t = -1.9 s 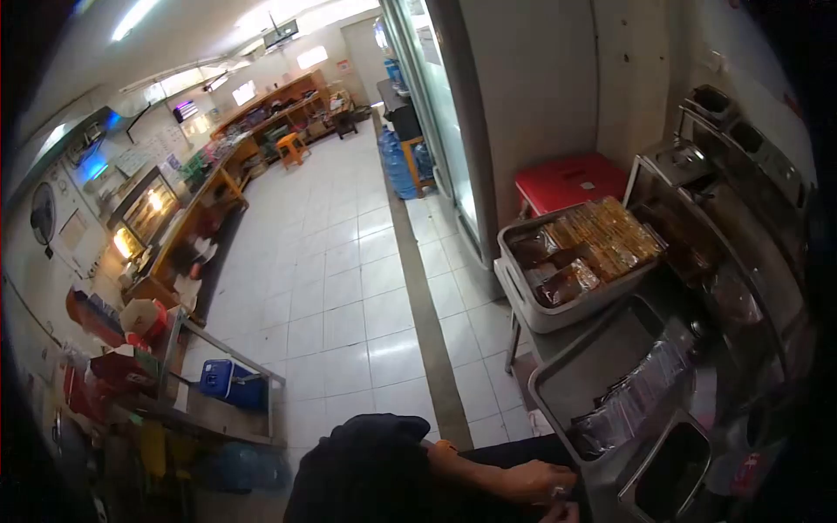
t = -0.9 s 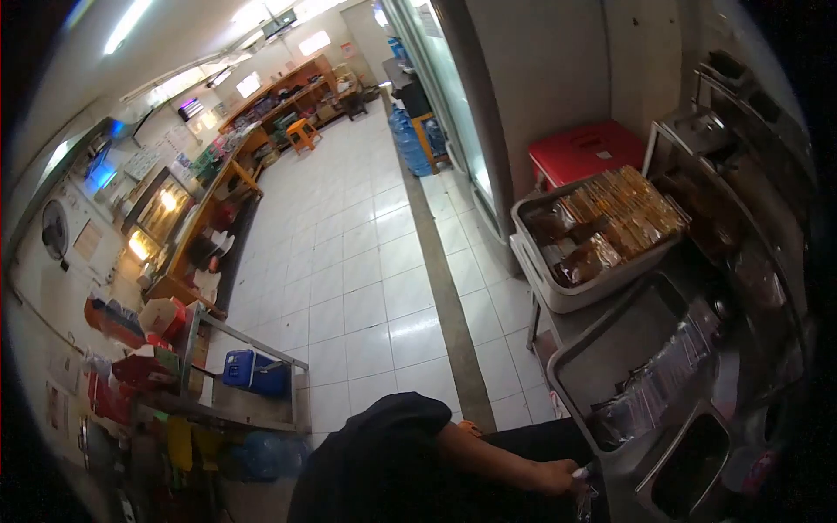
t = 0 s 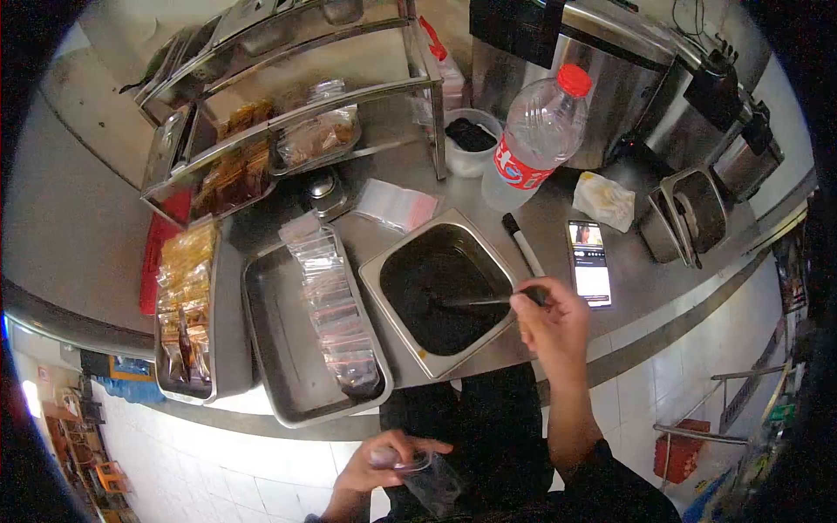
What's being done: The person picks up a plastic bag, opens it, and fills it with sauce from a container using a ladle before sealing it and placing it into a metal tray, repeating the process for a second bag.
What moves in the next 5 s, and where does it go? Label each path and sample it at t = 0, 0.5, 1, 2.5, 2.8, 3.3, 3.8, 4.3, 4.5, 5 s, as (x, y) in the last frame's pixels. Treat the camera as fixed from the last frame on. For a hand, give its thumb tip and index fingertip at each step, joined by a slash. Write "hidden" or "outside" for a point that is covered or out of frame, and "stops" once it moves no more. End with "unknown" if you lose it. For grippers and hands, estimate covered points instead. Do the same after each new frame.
black ladle: (473, 302) (461, 303) (467, 307) (513, 288) (508, 290) (509, 293) (518, 264) (482, 318) (474, 322) (474, 322)
small clear zip bag: (432, 482) (366, 469) (351, 453) (416, 288) (420, 281) (428, 285) (434, 280) (412, 373) (479, 408) (493, 415)
bunch of folded zip bags: (385, 458) (320, 451) (300, 444) (379, 300) (381, 296) (389, 296) (394, 293) (375, 392) (443, 424) (451, 430)
left hand: (397, 478)/(404, 460) (282, 463)/(322, 419) (277, 463)/(286, 403) (446, 302)/(374, 266) (437, 299)/(376, 274) (448, 299)/(384, 276) (451, 296)/(389, 272) (458, 387)/(352, 331) (514, 436)/(429, 362) (497, 421)/(493, 410)
right hand: (516, 302)/(516, 289) (492, 331)/(491, 323) (547, 321)/(527, 319) (634, 371)/(597, 340) (620, 380)/(593, 351) (605, 397)/(588, 361) (630, 347)/(595, 321) (531, 341)/(549, 309) (509, 428)/(535, 397) (529, 423)/(542, 412)

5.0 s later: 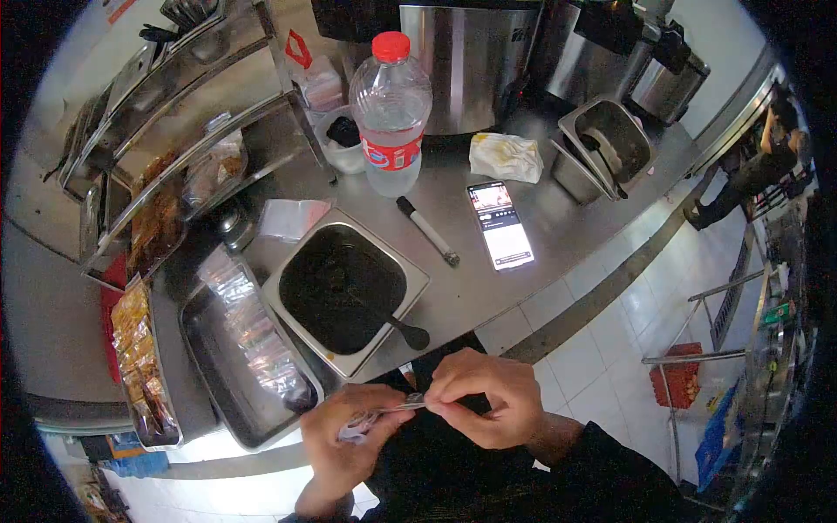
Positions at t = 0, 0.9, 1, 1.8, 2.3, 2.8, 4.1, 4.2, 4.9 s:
small clear zip bag: (403, 404) (374, 427) (332, 426) (195, 290) stops
small clear zip bag: hidden hidden hidden hidden (338, 422) (383, 410) (399, 416) (400, 415) (400, 389)
bunch of folded zip bags: (357, 426) (326, 463) (263, 460) (288, 444) (303, 435) (343, 417) (371, 423) stops
left hand: (405, 410)/(394, 399) (345, 446)/(344, 437) (282, 441)/(281, 438) (169, 298)/(163, 291) (321, 428)/(333, 421) (375, 407)/(368, 402) (399, 417)/(392, 411) (394, 410)/(387, 405) (394, 405)/(395, 405)
right hand: (434, 407)/(438, 395) (384, 440)/(367, 418) (387, 437)/(372, 408) (419, 454)/(407, 431) (362, 439)/(351, 413) (401, 403)/(403, 399) (419, 407)/(414, 399) (420, 408)/(417, 401) (405, 417)/(410, 411)

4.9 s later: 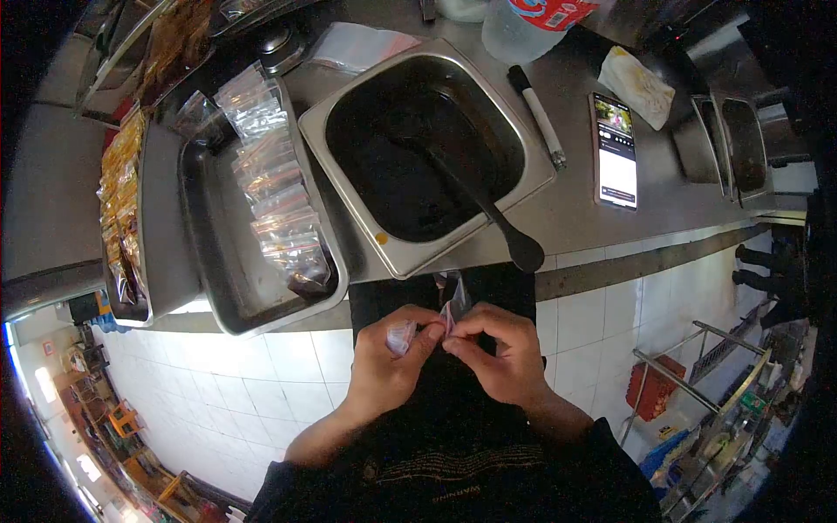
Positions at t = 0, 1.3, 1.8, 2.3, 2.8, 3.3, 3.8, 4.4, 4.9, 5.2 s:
black ladle: (467, 191) (467, 191) (459, 188) (463, 176) (504, 176) (525, 158) (539, 110) (518, 164) (520, 182) (526, 193)
small clear zip bag: (452, 306) (442, 327) (374, 385) (318, 364) (257, 318) (335, 140) (387, 142) (372, 140) (381, 144) (382, 152)
bunch of folded zip bags: (400, 336) (369, 343) (291, 392) (240, 407) (205, 394) (268, 185) (318, 157) (309, 158) (311, 151) (311, 158)
left hand: (440, 326)/(439, 324) (398, 328)/(401, 334) (337, 422)/(327, 383) (308, 427)/(216, 329) (325, 422)/(179, 212) (394, 181)/(295, 69) (421, 169)/(324, 97) (422, 159)/(292, 108) (423, 159)/(294, 109) (437, 180)/(306, 109)
right hand: (448, 345)/(456, 338) (471, 360)/(488, 342) (468, 225)/(488, 199) (560, 216)/(538, 200) (605, 241)/(570, 210) (635, 237)/(597, 201) (707, 288)/(668, 223) (685, 390)/(672, 316) (655, 436)/(655, 374) (632, 466)/(648, 405)

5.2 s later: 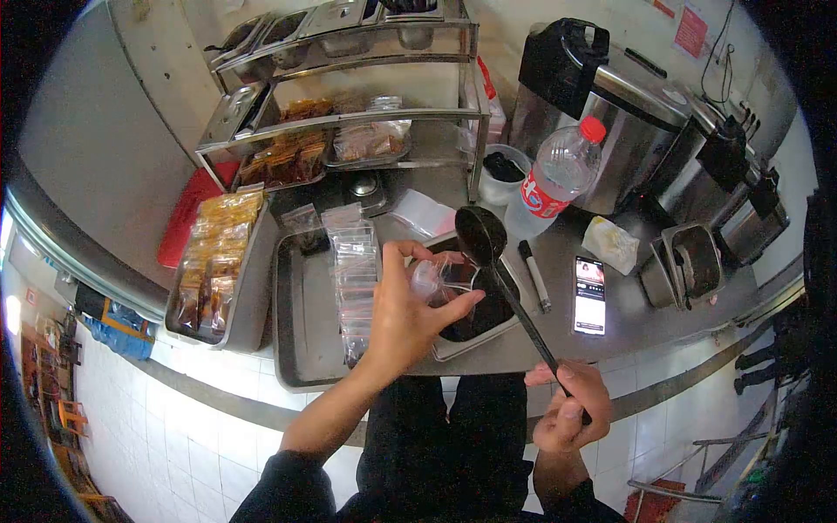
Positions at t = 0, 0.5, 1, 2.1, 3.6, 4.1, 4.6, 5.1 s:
black ladle: (514, 306) (523, 283) (527, 263) (490, 302) stops
small clear zip bag: (456, 282) (460, 281) (456, 282) (457, 411) (287, 298) (306, 235) stops
small clear zip bag: hidden hidden hidden hidden hidden hidden (440, 394) (464, 394)
bunch of folded zip bags: (425, 278) (428, 277) (424, 281) (425, 415) (282, 291) (337, 344) (401, 397) (432, 404)
left hand: (477, 298)/(428, 256) (480, 291)/(427, 255) (468, 295)/(422, 259) (460, 417)/(456, 407) (288, 289)/(283, 279) (283, 226)/(280, 213) (435, 385)/(418, 375) (464, 408)/(453, 398)
right hand: (572, 405)/(566, 368) (607, 371)/(589, 340) (615, 341)/(589, 314) (492, 416)/(501, 405) (475, 435)/(485, 416) (471, 432)/(476, 414) (440, 413)/(447, 399) (489, 394)/(494, 388)

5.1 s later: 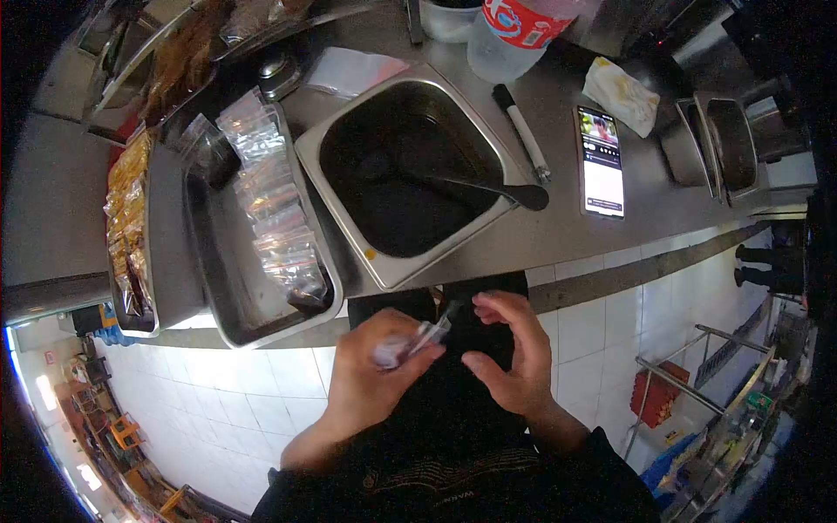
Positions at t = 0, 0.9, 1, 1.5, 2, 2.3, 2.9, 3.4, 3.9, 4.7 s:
black ladle: (455, 182) (455, 182) (455, 182) (455, 182) (455, 182) (455, 182) (455, 182) (431, 199) (447, 200) (489, 205)
small clear zip bag: (435, 329) (434, 313) (454, 311) (443, 318) (440, 306) (445, 330) (406, 382) (369, 398) (370, 413) (341, 418)
bunch of folded zip bags: (392, 352) (368, 369) (388, 361) (395, 349) (424, 370) (411, 373) (323, 398) (288, 405) (288, 401) (236, 446)
left hand: (439, 350)/(421, 337) (423, 345)/(398, 331) (445, 365)/(425, 339) (427, 340)/(427, 332) (425, 361)/(436, 343) (430, 353)/(429, 339) (360, 390)/(351, 374) (347, 426)/(321, 390) (328, 436)/(320, 391) (353, 522)/(227, 325)
right hand: (470, 331)/(477, 320) (456, 348)/(469, 342) (447, 355)/(463, 350) (431, 357)/(440, 358) (466, 335)/(481, 342) (464, 349)/(482, 335) (529, 240)/(552, 216) (455, 242)/(461, 222) (506, 220)/(498, 211) (594, 254)/(564, 238)

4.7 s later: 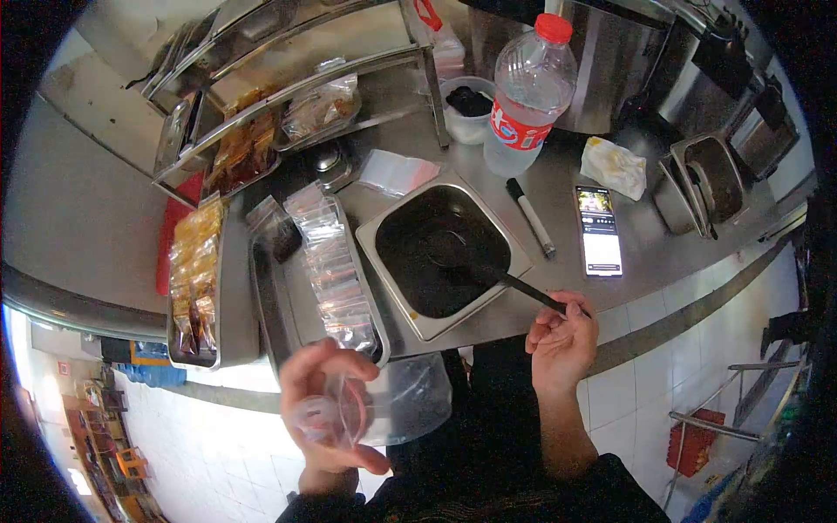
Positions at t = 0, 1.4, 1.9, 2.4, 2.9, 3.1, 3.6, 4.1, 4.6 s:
black ladle: (504, 278) (511, 237) (511, 254) (504, 261) (511, 238) (507, 220) (503, 237) (512, 257) (512, 257)
small clear zip bag: (396, 400) (414, 250) (417, 250) (423, 252) (428, 251) (424, 250) (417, 265) (473, 359) (473, 380)
bunch of folded zip bags: (318, 418) (379, 270) (384, 269) (387, 269) (390, 269) (385, 266) (371, 292) (431, 374) (409, 396)
left hand: (395, 480)/(322, 342) (454, 268)/(358, 201) (452, 268)/(360, 208) (462, 271)/(365, 204) (465, 278)/(369, 205) (462, 267)/(367, 201) (457, 289)/(353, 217) (507, 390)/(450, 334) (464, 393)/(447, 380)
right hand: (582, 304)/(558, 296) (664, 338)/(625, 300) (647, 392)/(629, 342) (625, 422)/(622, 360) (639, 378)/(623, 330) (654, 344)/(626, 301) (588, 283)/(566, 262) (481, 395)/(497, 374) (499, 394)/(510, 376)

